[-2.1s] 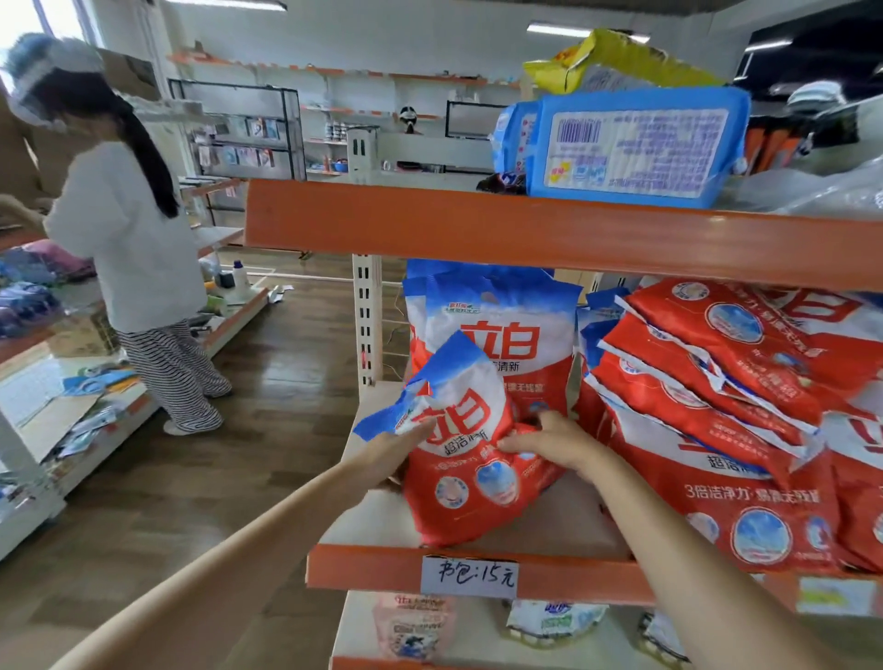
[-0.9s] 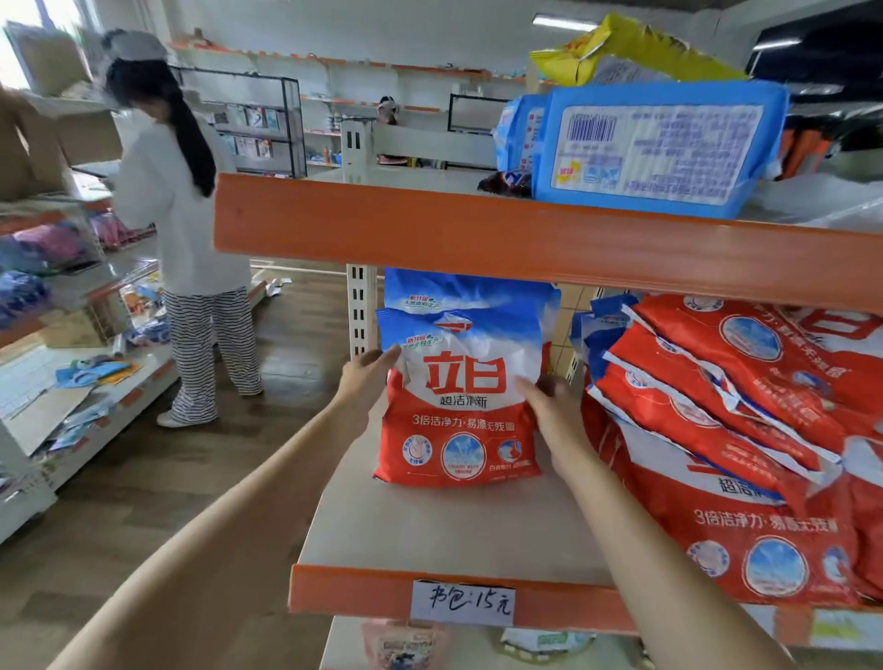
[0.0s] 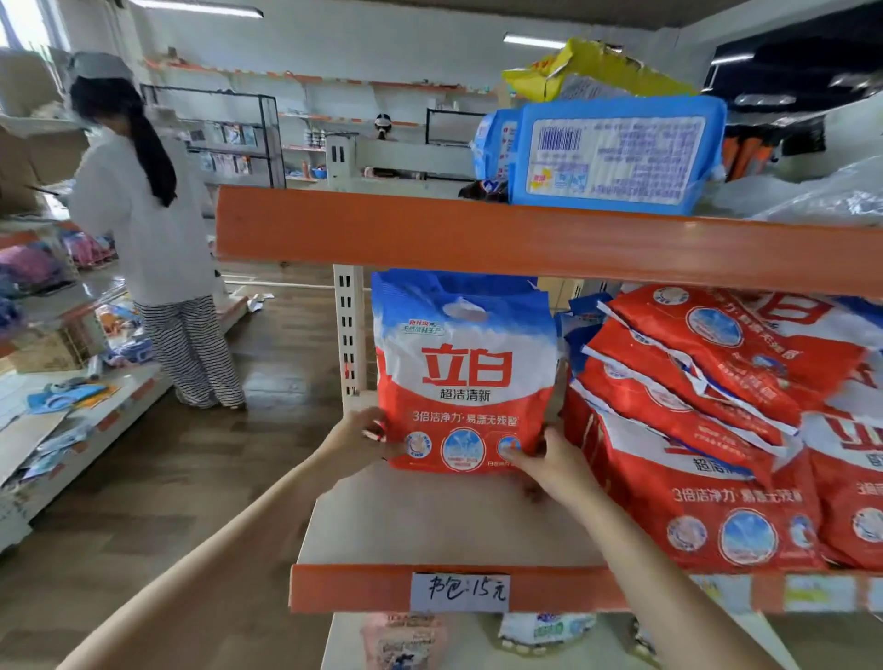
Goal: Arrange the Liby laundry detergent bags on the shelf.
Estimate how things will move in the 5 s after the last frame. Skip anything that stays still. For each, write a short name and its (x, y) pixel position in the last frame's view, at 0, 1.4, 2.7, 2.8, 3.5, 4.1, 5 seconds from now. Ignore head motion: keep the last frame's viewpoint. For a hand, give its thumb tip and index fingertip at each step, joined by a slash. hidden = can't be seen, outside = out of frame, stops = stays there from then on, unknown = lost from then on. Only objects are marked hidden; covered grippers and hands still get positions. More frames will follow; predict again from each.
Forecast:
red, white and blue Liby detergent bag: (465, 384) (496, 299) stops
red, white and blue Liby detergent bag: (745, 332) (789, 345) (494, 414) (501, 411) (528, 340) stops
red, white and blue Liby detergent bag: (731, 376) (731, 376) (731, 376) (731, 376) (759, 370) (580, 426) (457, 414)
left hand: (413, 447)/(400, 433) (596, 390)/(596, 416) (449, 448)/(445, 419) (487, 431)/(485, 414) (661, 368)/(664, 384) (581, 458)/(550, 430) (424, 480)/(407, 459)
right hand: (499, 444)/(516, 431) (733, 400)/(737, 403) (554, 453)/(555, 437) (599, 432)/(592, 432) (776, 404)/(765, 425) (659, 520)/(658, 453) (518, 481)/(527, 438)

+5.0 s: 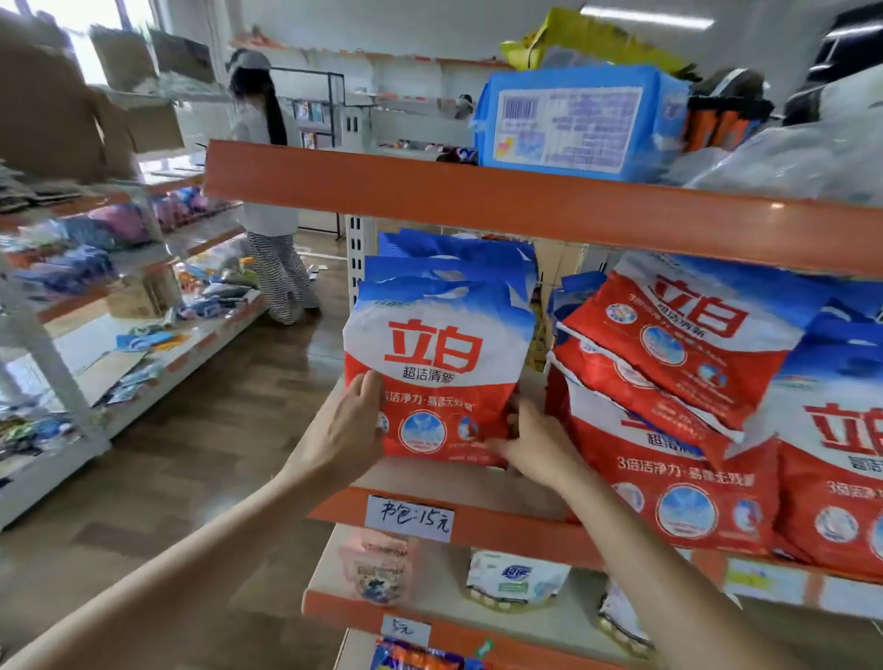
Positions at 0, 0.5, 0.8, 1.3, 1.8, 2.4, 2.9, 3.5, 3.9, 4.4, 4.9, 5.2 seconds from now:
red, white and blue Liby detergent bag: (435, 370) (424, 363) (424, 363) (424, 363) (424, 363) (262, 399) hidden hidden hidden hidden hidden hidden
red, white and blue Liby detergent bag: (690, 332) (691, 328) (690, 348) (572, 375) (464, 399) (362, 374) (348, 390) (421, 400) (440, 389) (450, 400) stops
red, white and blue Liby detergent bag: (648, 387) (648, 387) (648, 387) (648, 387) (648, 387) (648, 387) (648, 387) (648, 387) (648, 387) (703, 365) (725, 372) (779, 453)
left hand: (392, 421)/(376, 398) (586, 314)/(569, 319) (582, 348)/(572, 351) unknown
right hand: (479, 435)/(497, 400) (729, 390)/(758, 405) (724, 411)/(721, 425) unknown

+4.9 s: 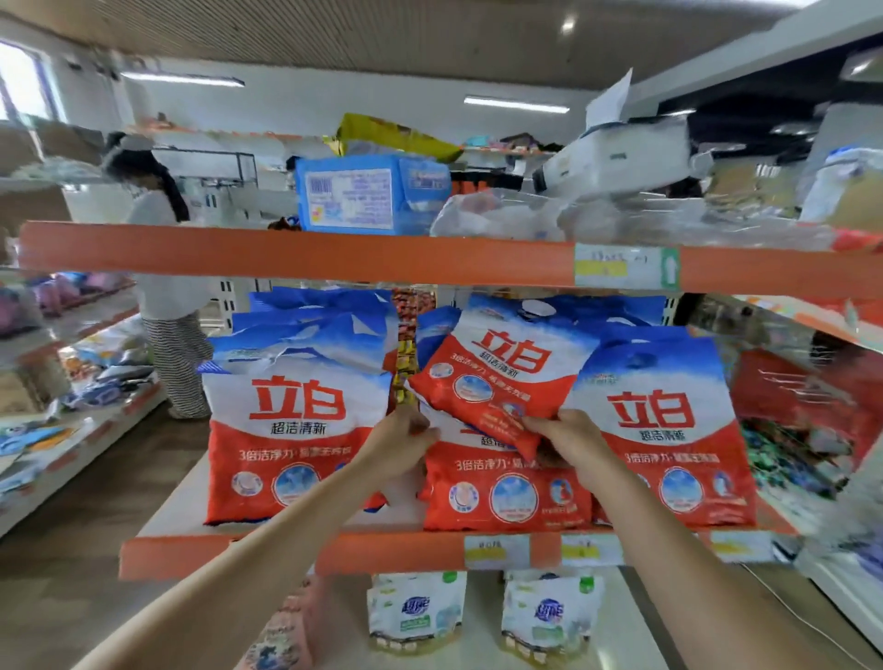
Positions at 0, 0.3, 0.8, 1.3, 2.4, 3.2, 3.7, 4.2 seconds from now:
red, white and blue Liby detergent bag: (504, 373) (523, 426) (435, 460) (307, 433) (320, 428) (300, 437) (296, 430) (298, 427)
left hand: (438, 431)/(429, 426) (451, 416)/(446, 433) (368, 564)/(366, 472) (239, 509)/(225, 481) (235, 375)/(235, 384) (243, 480)/(221, 430) (232, 520)/(213, 506) (203, 524)/(192, 499)
right hand: (517, 416)/(525, 422) (552, 489)/(556, 483) (467, 547)/(463, 501) (321, 499)/(342, 449) (356, 389)/(379, 402) (338, 474)/(356, 462) (311, 514)/(365, 452) (366, 557)/(390, 509)

